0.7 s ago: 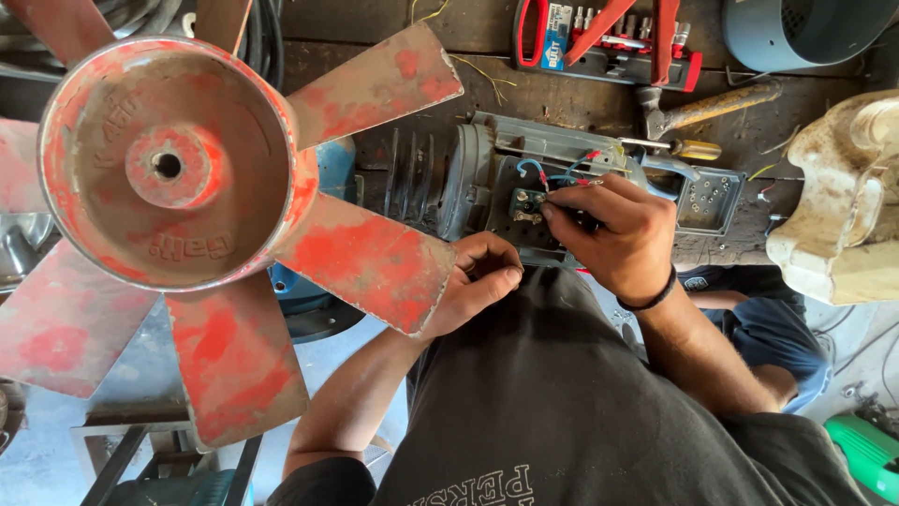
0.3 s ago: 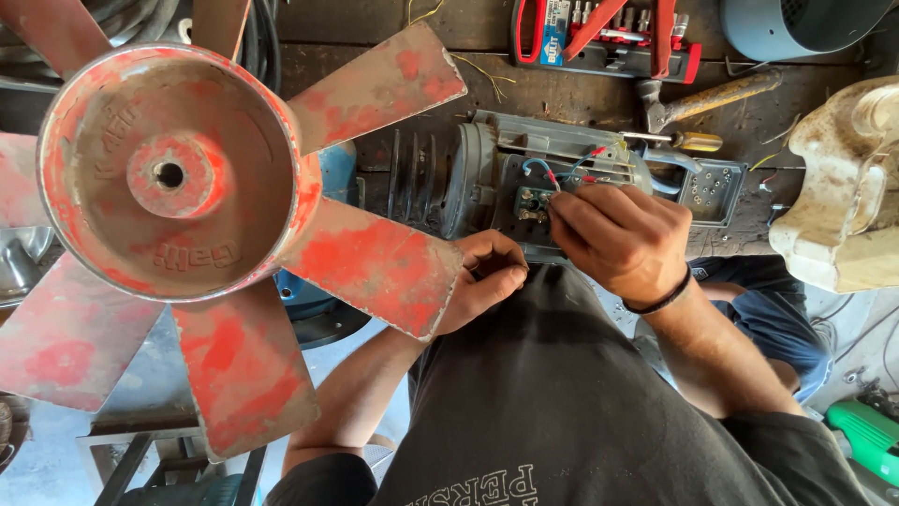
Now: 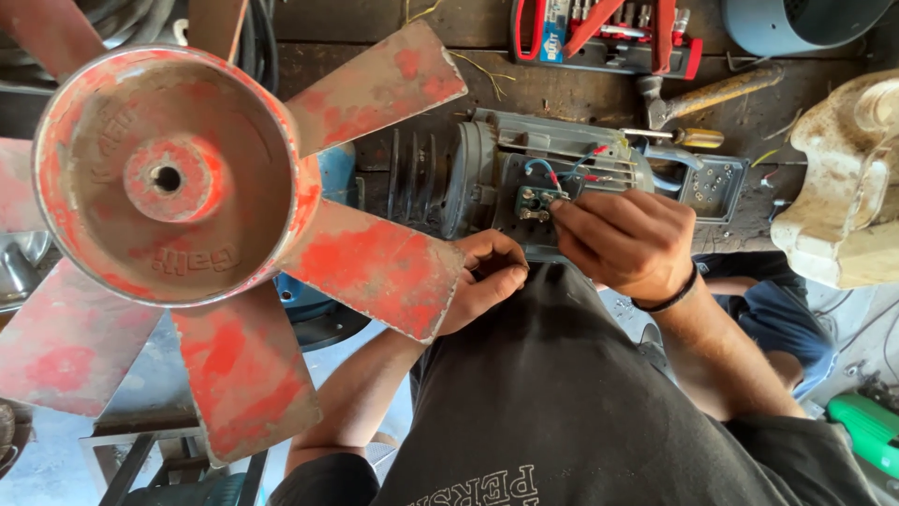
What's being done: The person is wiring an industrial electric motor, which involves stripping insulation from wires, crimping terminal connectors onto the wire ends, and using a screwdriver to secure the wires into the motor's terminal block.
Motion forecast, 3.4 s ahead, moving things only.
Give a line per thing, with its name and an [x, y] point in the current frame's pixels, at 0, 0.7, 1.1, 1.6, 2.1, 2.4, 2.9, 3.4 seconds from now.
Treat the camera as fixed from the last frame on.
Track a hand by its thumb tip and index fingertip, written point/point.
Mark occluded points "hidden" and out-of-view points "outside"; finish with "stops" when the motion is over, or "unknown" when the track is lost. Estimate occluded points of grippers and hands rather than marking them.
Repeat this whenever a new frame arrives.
blue wire with red ring terminal: [546, 167] [546, 167] [546, 167] [546, 167] [541, 162] [530, 163] [528, 177] [530, 163]
small metal nut: [552, 202] [553, 273] [608, 277] [710, 185] hidden hidden hidden hidden
left hand: [522, 271]/[523, 262] [544, 279]/[545, 270] [598, 288]/[596, 278] [615, 264]/[616, 261] [541, 170]/[534, 156] [524, 148]/[522, 147] [515, 158]/[538, 168] [541, 165]/[539, 162]
right hand: [557, 221]/[563, 216] [568, 292]/[560, 285] [619, 292]/[608, 281] [715, 189]/[707, 184] [689, 184]/[693, 175] [685, 179]/[684, 169] [718, 195]/[724, 184] [561, 209]/[564, 209]

